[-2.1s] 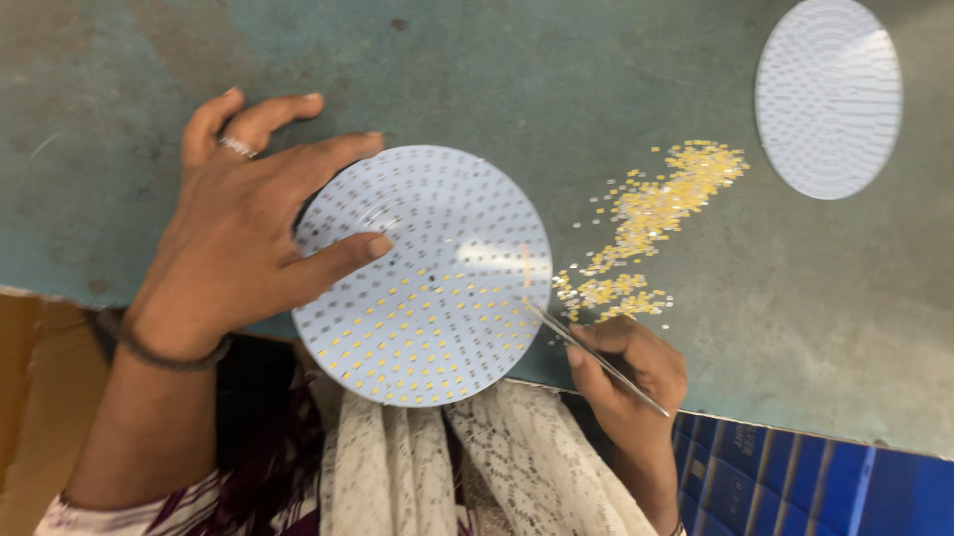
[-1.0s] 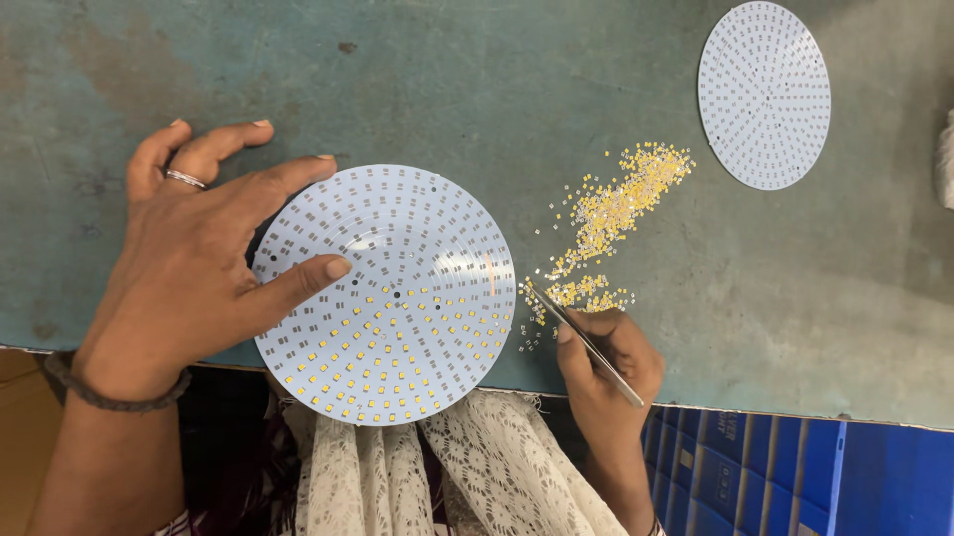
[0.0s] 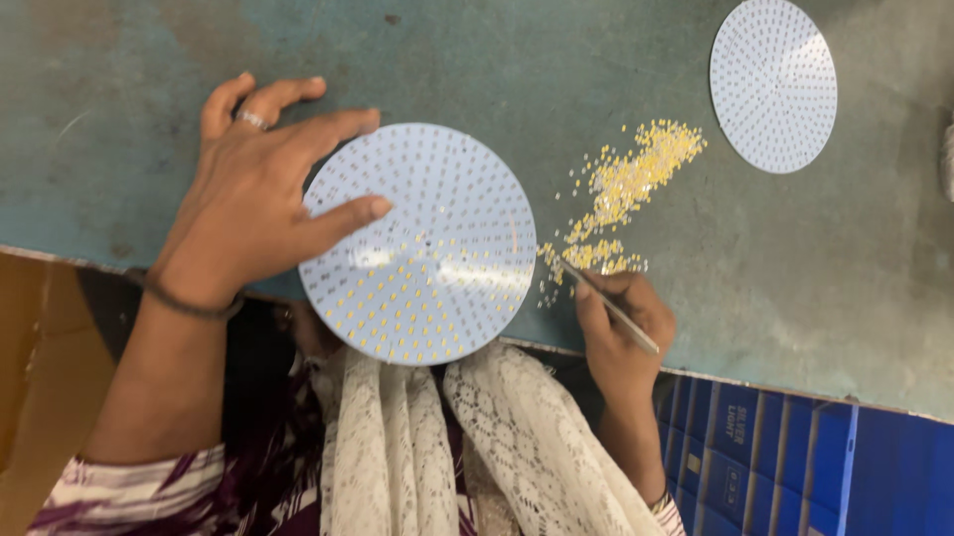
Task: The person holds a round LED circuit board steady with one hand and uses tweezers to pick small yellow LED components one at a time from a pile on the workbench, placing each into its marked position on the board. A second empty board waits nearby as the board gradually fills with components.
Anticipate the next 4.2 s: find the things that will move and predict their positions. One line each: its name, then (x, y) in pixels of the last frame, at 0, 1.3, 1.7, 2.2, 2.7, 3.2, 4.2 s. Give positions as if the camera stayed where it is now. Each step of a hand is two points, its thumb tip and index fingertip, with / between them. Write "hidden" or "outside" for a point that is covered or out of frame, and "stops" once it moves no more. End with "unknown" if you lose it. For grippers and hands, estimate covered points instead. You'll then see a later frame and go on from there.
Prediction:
metal tweezers: (608, 305) (602, 373) (589, 354) (565, 355) (478, 324) (590, 320) (542, 334)
small yellow LED chip: hidden hidden (534, 298) (508, 297) (431, 258) hidden hidden
left hand: (383, 208)/(363, 125) (371, 238)/(351, 166) (377, 222)/(358, 143) (380, 218)/(362, 133) (382, 209)/(363, 121) stops
right hand: (584, 284)/(590, 282) (581, 355)/(590, 350) (570, 337)/(585, 337) (543, 332)/(557, 337) (458, 307)/(475, 304) (568, 294)/(575, 295) (525, 306)/(535, 314)

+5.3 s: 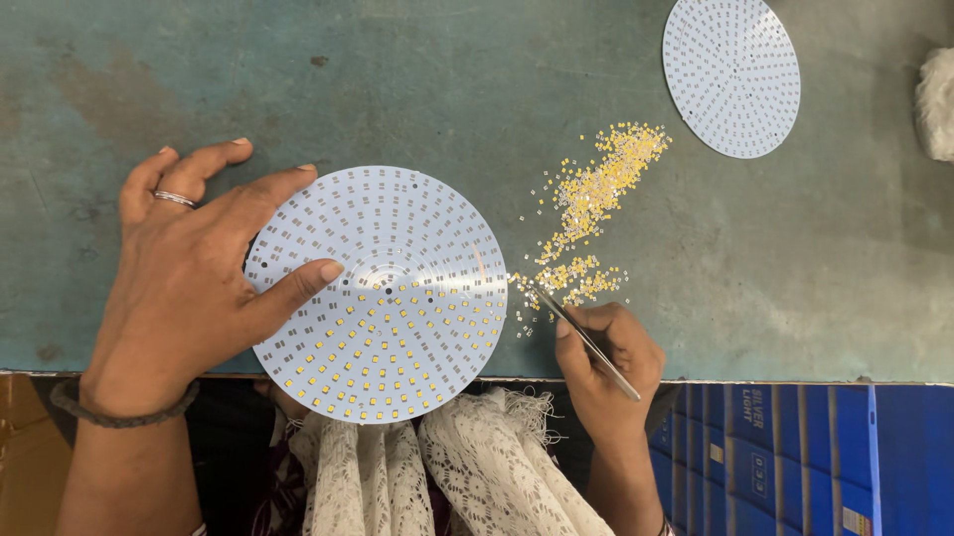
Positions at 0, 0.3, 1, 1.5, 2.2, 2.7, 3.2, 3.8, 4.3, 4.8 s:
metal tweezers: (589, 342) (591, 346) (571, 362) (479, 398) (583, 349) (577, 346) (588, 349) (583, 351) (500, 400) (508, 401)
small yellow LED chip: hidden (544, 293) (514, 299) (422, 329) hidden hidden hidden hidden hidden hidden
small yellow LED chip: hidden hidden hidden hidden hidden hidden hidden (519, 297) (435, 334) hidden
right hand: (563, 319)/(574, 318) (564, 320)/(575, 315) (544, 334)/(555, 338) (457, 378)/(478, 378) (557, 325)/(567, 321) (554, 328)/(565, 322) (563, 329)/(572, 321) (560, 336)/(571, 326) (478, 378)/(501, 384) (488, 373)/(509, 376)

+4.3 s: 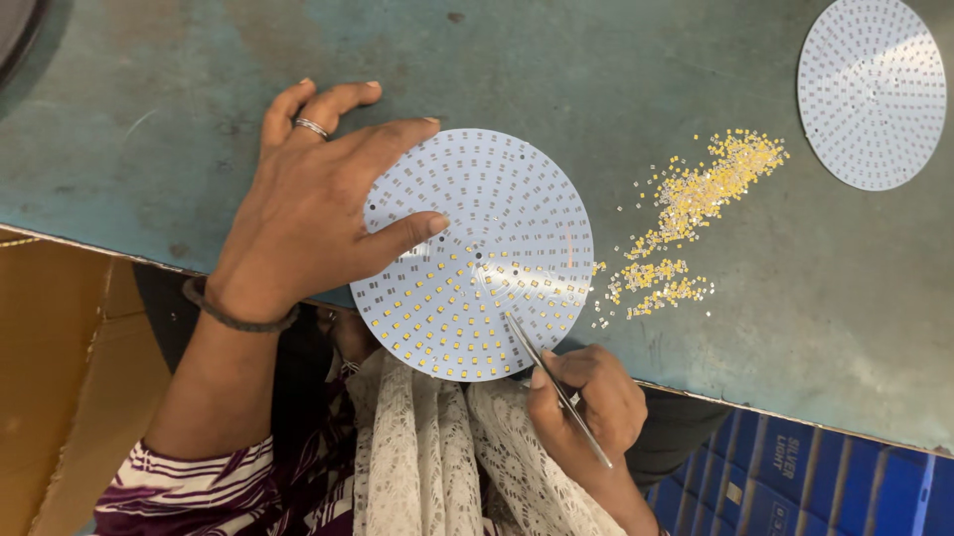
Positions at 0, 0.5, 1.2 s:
metal tweezers: (559, 389) (566, 392) (656, 349)
right hand: (540, 363)/(563, 374) (551, 360)/(571, 368) (631, 320)/(642, 314)

